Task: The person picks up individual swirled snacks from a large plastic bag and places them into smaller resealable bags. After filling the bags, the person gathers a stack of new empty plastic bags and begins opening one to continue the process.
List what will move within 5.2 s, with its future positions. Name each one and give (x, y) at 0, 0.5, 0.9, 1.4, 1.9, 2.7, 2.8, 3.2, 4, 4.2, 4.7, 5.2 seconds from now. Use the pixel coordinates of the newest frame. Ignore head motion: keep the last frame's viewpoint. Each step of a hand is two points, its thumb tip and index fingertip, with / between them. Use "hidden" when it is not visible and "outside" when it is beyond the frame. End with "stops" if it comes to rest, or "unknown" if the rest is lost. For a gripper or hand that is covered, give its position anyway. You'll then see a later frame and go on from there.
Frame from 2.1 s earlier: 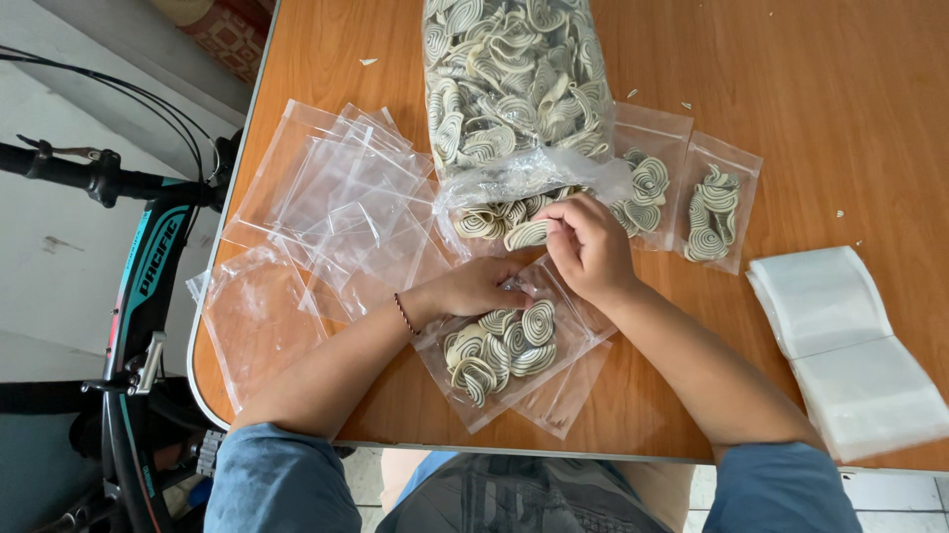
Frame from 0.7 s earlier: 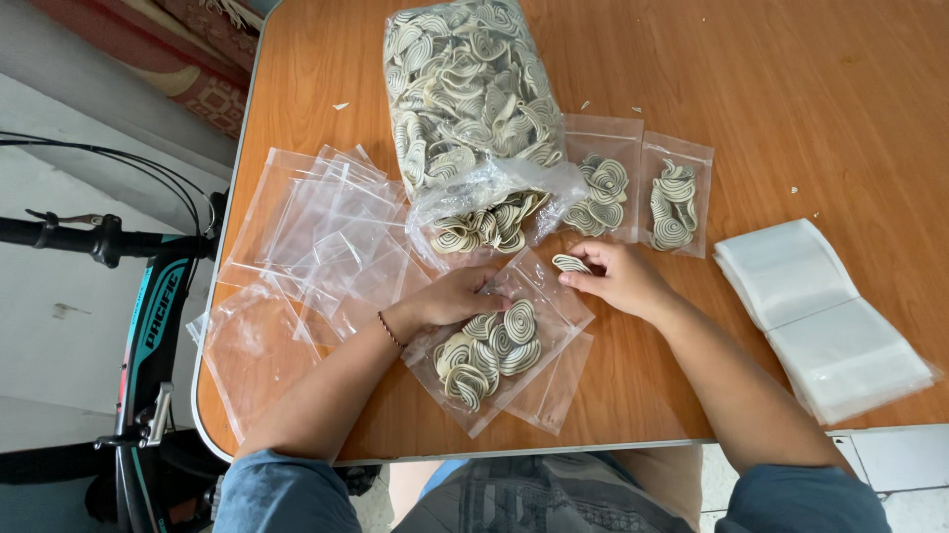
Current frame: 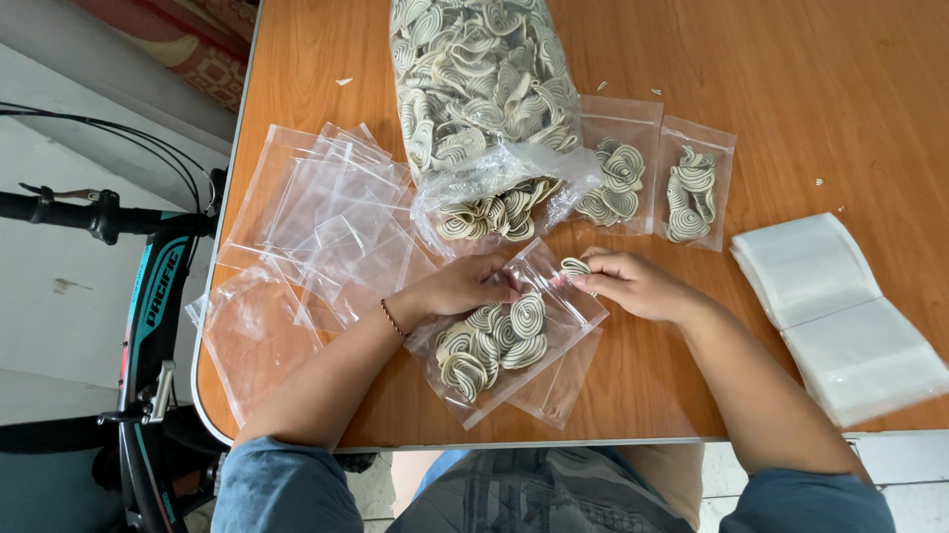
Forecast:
swirled snack piece: (575, 271) (588, 261) (583, 272) (573, 287) (565, 307) (548, 314) (544, 307) (546, 316) (550, 296) (551, 286) (550, 306) (559, 332)
small resealable bag of swirled snacks: (501, 335) (502, 336) (500, 337) (498, 338) (499, 339) (494, 344) (493, 343) (494, 342) (506, 321) (508, 310) (519, 326) (516, 330)
left hand: (520, 300)/(517, 291) (522, 299)/(513, 288) (519, 301)/(517, 294) (521, 306)/(519, 297) (520, 306)/(521, 297) (522, 313)/(531, 293) (518, 326)/(532, 293) (513, 319)/(529, 285) (522, 294)/(533, 256) (522, 290)/(532, 250) (523, 308)/(539, 267) (527, 315)/(543, 272)
right hand: (579, 284)/(591, 297) (579, 267)/(574, 277) (582, 271)/(562, 274) (564, 286)/(553, 289) (570, 305)/(566, 303) (557, 312)/(551, 310) (555, 307)/(551, 298) (557, 316)/(545, 295) (565, 295)/(564, 287) (569, 288)/(574, 282) (591, 276)/(568, 288) (567, 324)/(559, 305)

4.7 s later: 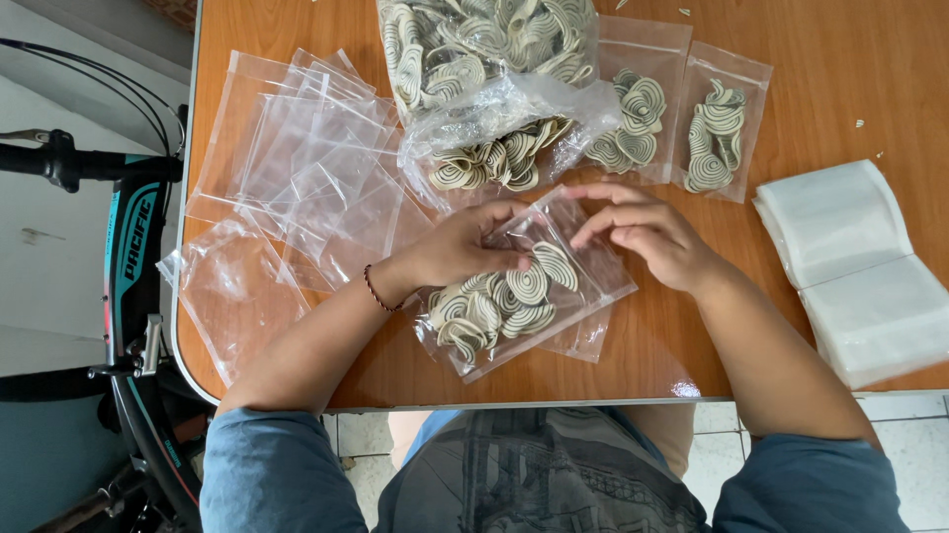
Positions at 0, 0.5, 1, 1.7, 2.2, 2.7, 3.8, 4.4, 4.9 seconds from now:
swirled snack piece: (555, 265) (563, 293) (557, 295) hidden hidden hidden hidden hidden hidden
small resealable bag of swirled snacks: (519, 286) (516, 290) (514, 291) (513, 310) (516, 307) (514, 300) (510, 289) (506, 298) (506, 297)
left hand: (523, 266)/(542, 220) (528, 275)/(548, 227) (532, 276)/(551, 228) (549, 297)/(559, 249) (545, 294)/(551, 242) (532, 277)/(545, 236) (528, 255)/(533, 230) (525, 254)/(526, 232) (527, 258)/(525, 243)
right hand: (603, 232)/(575, 244) (573, 284)/(564, 263) (575, 291)/(568, 267) (569, 301)/(565, 284) (554, 278)/(562, 271) (564, 280)/(556, 274) (579, 225)/(560, 235) (569, 232)/(567, 234) (531, 192)/(533, 186)

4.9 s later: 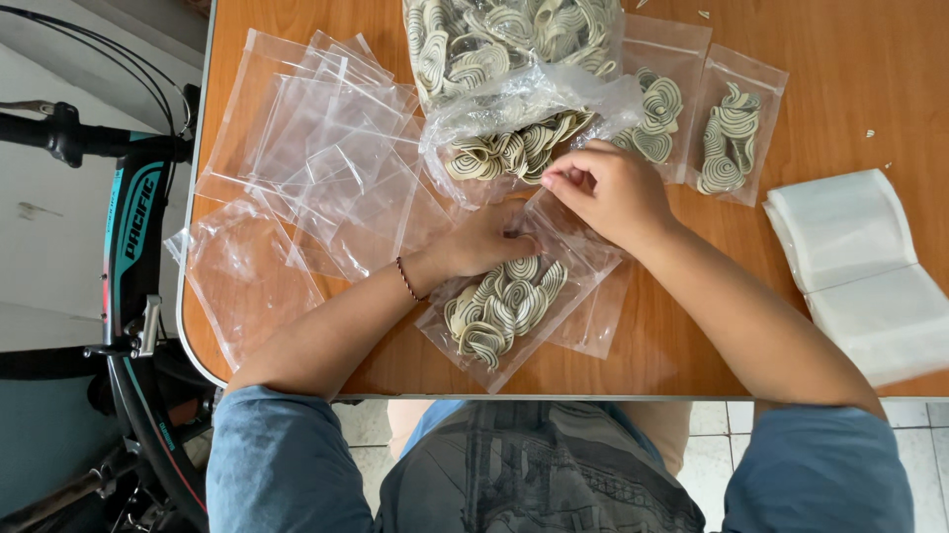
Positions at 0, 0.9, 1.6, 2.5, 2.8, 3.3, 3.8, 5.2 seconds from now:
small resealable bag of swirled snacks: (517, 289) (520, 280) (553, 238) (538, 264) (536, 266) (556, 281) (557, 291) (705, 279)
left hand: (541, 250)/(538, 235) (533, 203)/(543, 225) (531, 209)/(544, 178) (531, 203)/(533, 201) (537, 200)/(543, 197) (553, 215)/(557, 215) (560, 228)/(561, 224) (556, 338)/(563, 250)
right hand: (549, 184)/(551, 178) (559, 160)/(555, 154) (599, 225)/(593, 180) (582, 211)/(577, 214) (582, 210)/(577, 213) (572, 221)/(573, 219) (567, 232)/(572, 231) (726, 212)/(745, 174)

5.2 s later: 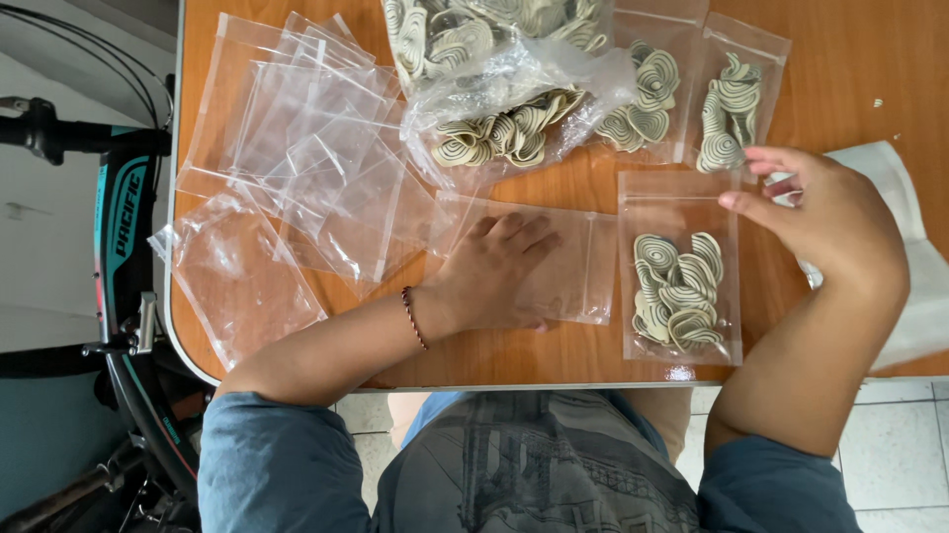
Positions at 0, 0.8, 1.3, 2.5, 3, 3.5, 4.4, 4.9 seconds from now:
empty clear resealable bag: (523, 261) (499, 255) (488, 258) (505, 247) (507, 213) stops
rubber-banded stack of empty plastic bags: (882, 252) (882, 252) (882, 252) (860, 254) (708, 289) (632, 306) (529, 278) (546, 286)
left hand: (551, 328)/(556, 237) (539, 316)/(523, 230) (530, 314)/(516, 237) (538, 308)/(515, 230) (538, 311)/(512, 233) (534, 304)/(508, 154) (480, 237)/(449, 198) (467, 263)/(460, 234)
right hand: (725, 196)/(746, 154) (646, 313)/(656, 313) (572, 294)/(572, 290) (796, 271)/(905, 201) unknown

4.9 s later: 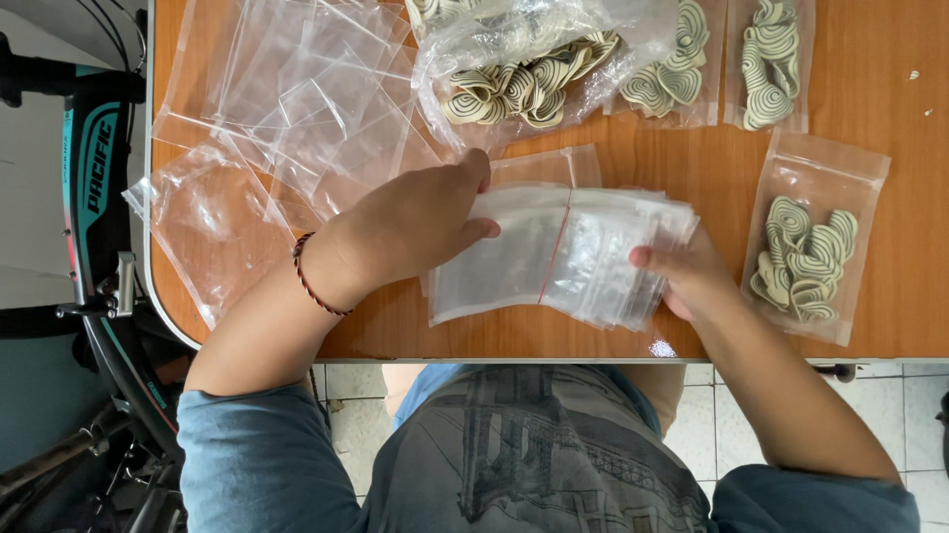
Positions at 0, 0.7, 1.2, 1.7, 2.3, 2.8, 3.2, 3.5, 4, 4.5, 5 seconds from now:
empty clear resealable bag: (531, 172) (513, 232) (385, 190) stops
rubber-banded stack of empty plastic bags: (560, 255) (623, 317) (605, 239) (573, 219) (564, 217) (566, 217) (567, 218) (576, 214) (581, 228) (567, 239) (555, 241)
left hand: (482, 227)/(474, 195) (510, 253)/(513, 164) (246, 108)/(286, 95) (345, 104)/(292, 18) (323, 45)/(286, 4) (437, 195)/(401, 108) (428, 163)/(397, 82) (405, 148)/(381, 116) (537, 264)/(541, 189) (540, 225)/(536, 190) (531, 221)/(525, 176)
right hand: (616, 256)/(627, 198) (670, 333)/(697, 289) (678, 255)/(690, 199) (643, 213)/(644, 192) (630, 189)/(674, 121) (632, 191)/(677, 123) (633, 191)/(681, 122) (635, 186)/(694, 116) (634, 243)/(730, 171) (624, 209)/(701, 131) (567, 253)/(572, 237)

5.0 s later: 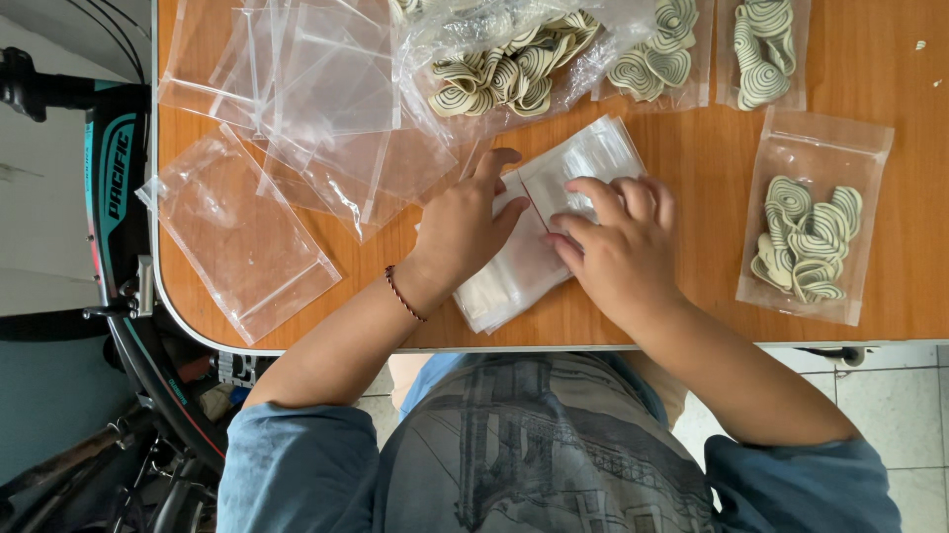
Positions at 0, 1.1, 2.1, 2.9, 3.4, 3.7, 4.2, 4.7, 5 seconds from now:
left hand: (520, 207)/(513, 162) (504, 205)/(503, 175) (512, 217)/(505, 190) (502, 222)/(507, 191) (490, 205)/(493, 182) (491, 203)/(489, 175) (497, 212)/(488, 181) (512, 212)/(531, 150) (515, 221)/(552, 185)
right hand: (557, 237)/(560, 220) (567, 208)/(578, 208) (546, 149)/(558, 172) (533, 157)/(540, 175) (533, 163)/(550, 173) (559, 239)/(567, 230) (557, 232)/(562, 230) (558, 202)/(592, 176) (570, 208)/(591, 174)

